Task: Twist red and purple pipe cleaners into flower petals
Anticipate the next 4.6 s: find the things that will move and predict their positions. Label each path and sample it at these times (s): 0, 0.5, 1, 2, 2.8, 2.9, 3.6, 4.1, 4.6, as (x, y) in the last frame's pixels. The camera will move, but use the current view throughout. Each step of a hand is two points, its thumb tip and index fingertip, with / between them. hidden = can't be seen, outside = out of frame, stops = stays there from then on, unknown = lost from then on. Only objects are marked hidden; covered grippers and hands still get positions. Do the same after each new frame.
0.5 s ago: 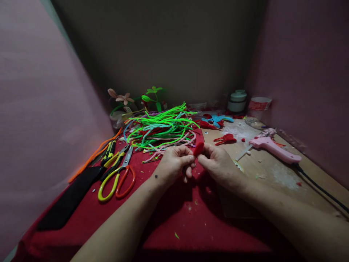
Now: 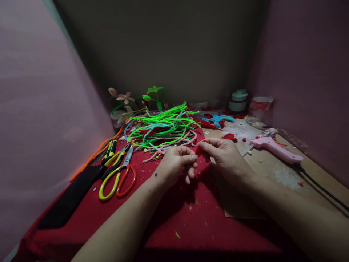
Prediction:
red pipe cleaner petal: (198, 151) (202, 145) (201, 149) (203, 147) (202, 148) (201, 149) (201, 148) (196, 152) (195, 160)
left hand: (201, 158)/(196, 161) (200, 156)/(197, 156) (197, 161)/(197, 152) (200, 156)/(197, 153) (199, 154)/(195, 157) (199, 153)/(195, 158) (198, 153)/(199, 152) (199, 157)/(200, 150) (197, 153)/(198, 158)
right hand: (199, 142)/(201, 152) (197, 149)/(196, 151) (193, 155)/(196, 158) (195, 149)/(198, 155) (195, 151)/(202, 156) (195, 153)/(201, 156) (194, 156)/(196, 159) (195, 166)/(197, 171) (196, 168)/(200, 170)

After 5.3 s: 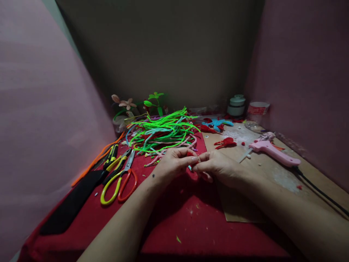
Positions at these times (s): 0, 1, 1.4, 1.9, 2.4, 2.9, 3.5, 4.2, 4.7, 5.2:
red pipe cleaner petal: (193, 163) (200, 152) (201, 152) (201, 153) (200, 152) (200, 153) (200, 154) (198, 154) (196, 151) (202, 147)
left hand: (199, 159)/(198, 163) (199, 161)/(195, 159) (199, 158)/(196, 160) (199, 160)/(196, 157) (199, 158)/(196, 157) (199, 160)/(196, 157) (199, 161)/(195, 156) (198, 155)/(196, 153) (196, 152)/(195, 157) (203, 161)/(201, 163)
right hand: (197, 172)/(199, 175) (197, 156)/(199, 158) (198, 157)/(198, 157) (198, 158)/(200, 160) (198, 157)/(198, 159) (198, 157)/(199, 160) (197, 160)/(198, 161) (194, 163)/(198, 167) (195, 158)/(201, 164) (197, 151)/(198, 158)

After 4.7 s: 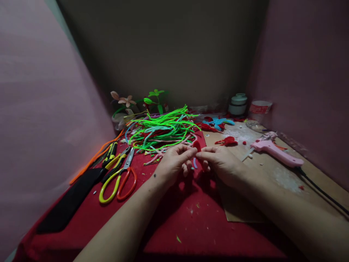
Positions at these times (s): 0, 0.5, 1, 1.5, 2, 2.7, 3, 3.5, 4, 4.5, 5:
red pipe cleaner petal: (197, 149) (202, 146) (203, 147) (193, 154) (195, 157) (200, 141) (227, 140) stops
left hand: (198, 151)/(196, 155) (204, 160)/(202, 162) (210, 162)/(206, 164) (201, 151)/(198, 153) (196, 149)/(198, 149) (204, 147)/(201, 155) (206, 137)/(205, 140) (211, 136)/(211, 139) (182, 151)/(187, 152) (151, 136)/(155, 136) (156, 131)/(158, 133)
right hand: (196, 157)/(202, 163) (199, 150)/(198, 157) (200, 150)/(202, 158) (195, 162)/(196, 164) (195, 161)/(199, 167) (204, 144)/(204, 146) (195, 159)/(198, 165) (187, 175)/(188, 183) (180, 187)/(183, 193) (175, 196)/(181, 204) (176, 197)/(182, 204)

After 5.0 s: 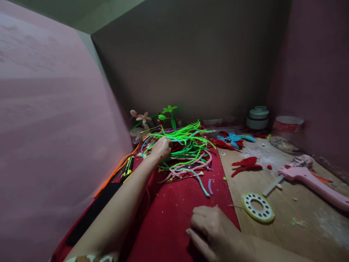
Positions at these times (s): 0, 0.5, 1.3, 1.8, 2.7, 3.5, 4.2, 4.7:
long red pipe cleaner: hidden (175, 145) (175, 145) (172, 138) (180, 134) (187, 156) (215, 156) (244, 150)
left hand: (170, 147)/(172, 148) (170, 146)/(172, 145) (170, 147)/(170, 149) (173, 137)/(171, 134) (182, 138)/(184, 135) (166, 159)/(171, 155) (170, 151)/(176, 148) (187, 166)/(189, 169)
right hand: (192, 231)/(199, 240) (192, 231)/(198, 241) (191, 231)/(197, 238) (190, 230)/(199, 238) (195, 153)/(196, 142) (198, 153)/(197, 153) (230, 141)/(228, 142) (266, 130)/(263, 131)

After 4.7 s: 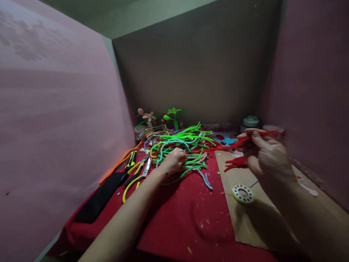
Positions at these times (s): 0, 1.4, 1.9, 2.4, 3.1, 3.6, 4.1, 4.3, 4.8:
long red pipe cleaner: (234, 146) (222, 158) (220, 161) (217, 162) (213, 167) (214, 169) (214, 167) (215, 166) (217, 166)
scissors with yellow and orange handles: (141, 178) (141, 178) (141, 178) (141, 178) (141, 178) (143, 178) (156, 187) (184, 193) (189, 194)
left hand: (187, 160)/(188, 163) (206, 167)/(208, 166) (208, 167)/(208, 161) (204, 167)/(205, 170) (168, 168)/(166, 168) (144, 182)/(140, 179) (167, 196)/(163, 189) (179, 206)/(188, 185) (180, 209)/(192, 184)
right hand: (251, 131)/(249, 131) (214, 160)/(214, 160) (214, 161)/(214, 164) (211, 166)/(209, 168) (208, 170)/(209, 174) (211, 171)/(211, 172) (211, 170)/(212, 173) stops

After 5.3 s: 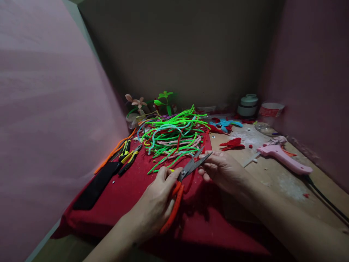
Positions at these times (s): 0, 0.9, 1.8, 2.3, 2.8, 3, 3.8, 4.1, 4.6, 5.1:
long red pipe cleaner: (203, 161) (199, 176) (199, 179) (201, 181) (197, 177) (196, 175) (195, 181) (193, 181) (192, 181) (189, 180)
scissors with yellow and orange handles: (179, 179) (180, 180) (181, 180) (181, 180) (170, 176) (172, 178) (176, 183) (174, 184) (175, 181) (177, 182)
left hand: (176, 192)/(187, 170) (175, 193)/(187, 171) (174, 191)/(186, 172) (170, 191)/(184, 171) (167, 189)/(176, 167) (168, 191)/(177, 167) (168, 194)/(178, 172) (165, 195)/(177, 172) (164, 193)/(175, 171) (167, 195)/(176, 174)

